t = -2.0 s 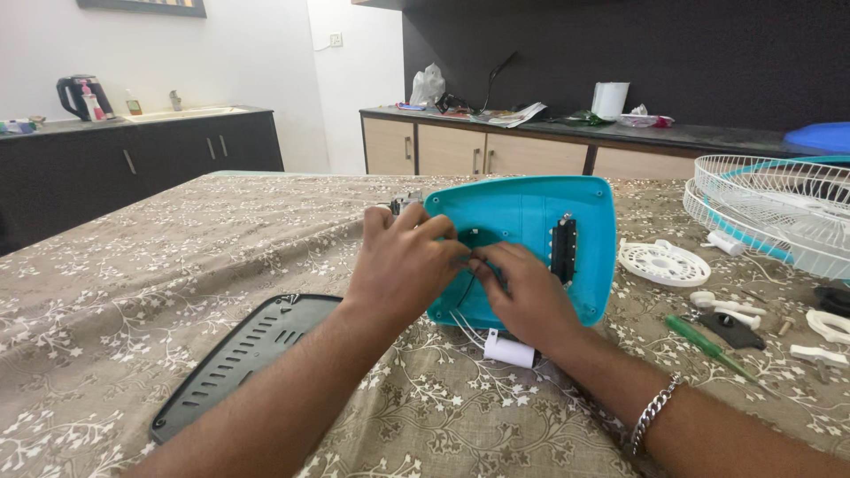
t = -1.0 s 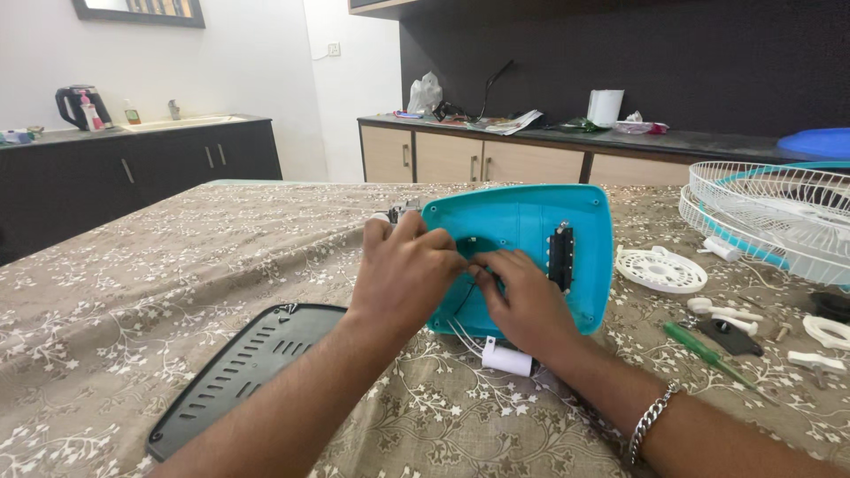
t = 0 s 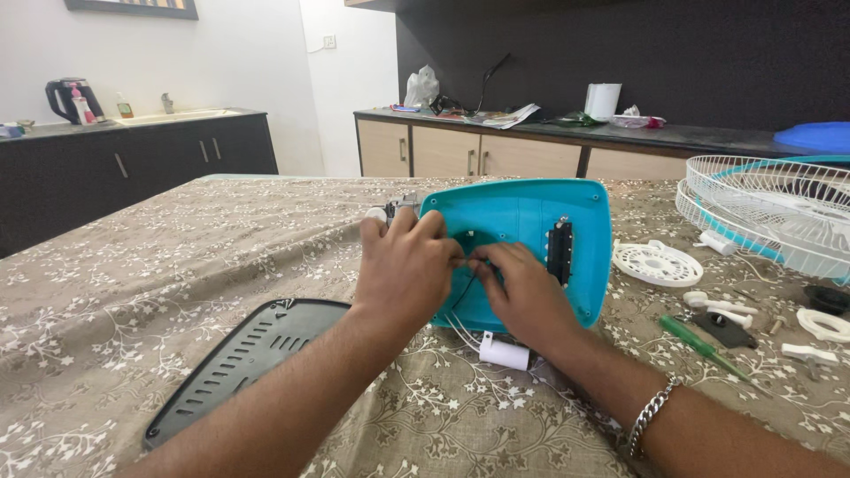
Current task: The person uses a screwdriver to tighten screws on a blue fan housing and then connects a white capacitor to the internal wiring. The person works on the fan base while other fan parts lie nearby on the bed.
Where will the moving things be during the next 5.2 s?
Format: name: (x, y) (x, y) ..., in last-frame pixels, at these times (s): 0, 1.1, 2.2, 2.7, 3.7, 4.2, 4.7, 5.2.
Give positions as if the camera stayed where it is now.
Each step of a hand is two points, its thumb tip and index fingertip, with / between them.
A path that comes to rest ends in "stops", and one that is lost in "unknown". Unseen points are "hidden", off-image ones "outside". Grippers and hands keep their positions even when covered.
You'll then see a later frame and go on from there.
white cylindrical capacitor with leads: (503, 353) (507, 353) (505, 325) (505, 325) (509, 325) (501, 329) (485, 331) (486, 327)
left hand: (453, 259)/(452, 261) (467, 263)/(453, 259) (473, 256)/(463, 251) (476, 267)/(468, 256) (475, 264)/(474, 253) (473, 258)/(472, 258) stops
right hand: (478, 270)/(477, 255) (465, 345)/(482, 331) (492, 263)/(489, 258) (489, 268)/(485, 263) (490, 266)/(486, 264) (494, 261)/(481, 268) (484, 259)/(466, 261) (479, 259)/(468, 265)

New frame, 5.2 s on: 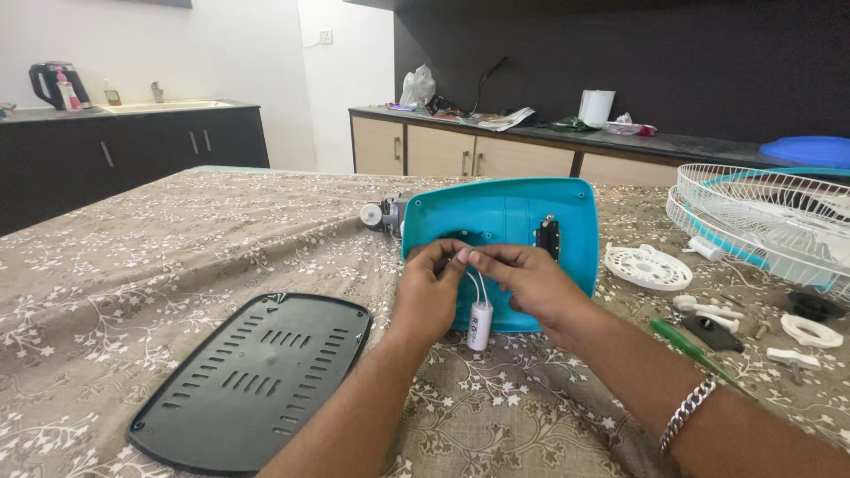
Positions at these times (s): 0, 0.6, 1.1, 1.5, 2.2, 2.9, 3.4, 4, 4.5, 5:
left hand: (464, 255)/(466, 254) (472, 253)/(472, 253) (468, 248)/(473, 246) (454, 258)/(451, 234) (448, 243)/(448, 246) (455, 263)/(456, 251) (454, 254)/(450, 278) (455, 254)/(458, 243) (456, 245)/(444, 249) (444, 242)/(448, 230)
right hand: (474, 257)/(463, 263) (484, 256)/(462, 252) (486, 249)/(473, 249) (479, 250)/(469, 254) (470, 260)/(463, 259) (469, 256)/(459, 260) (465, 260)/(456, 254) (468, 252)/(461, 252) stops

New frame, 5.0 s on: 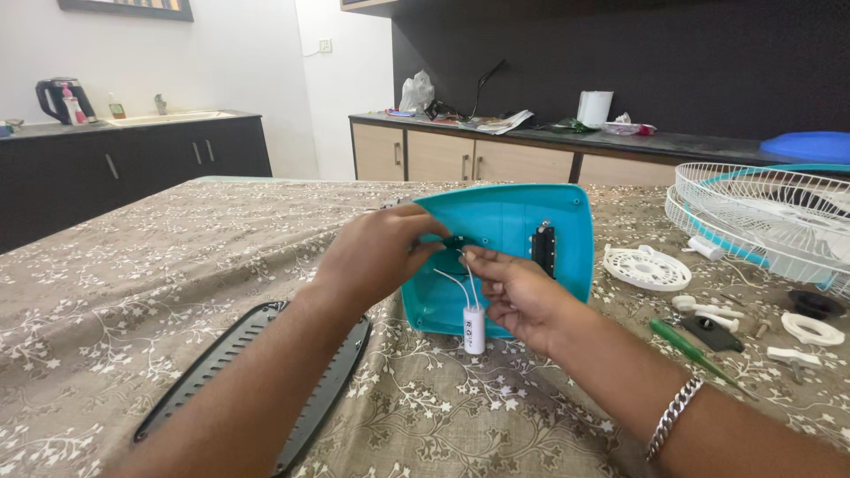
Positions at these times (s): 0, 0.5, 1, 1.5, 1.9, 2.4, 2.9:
left hand: (438, 247)/(442, 235) (457, 254)/(452, 242) (449, 257)/(450, 244) (447, 261)/(441, 273) (431, 258)/(441, 236) (447, 253)/(449, 247) (440, 263)/(449, 247)

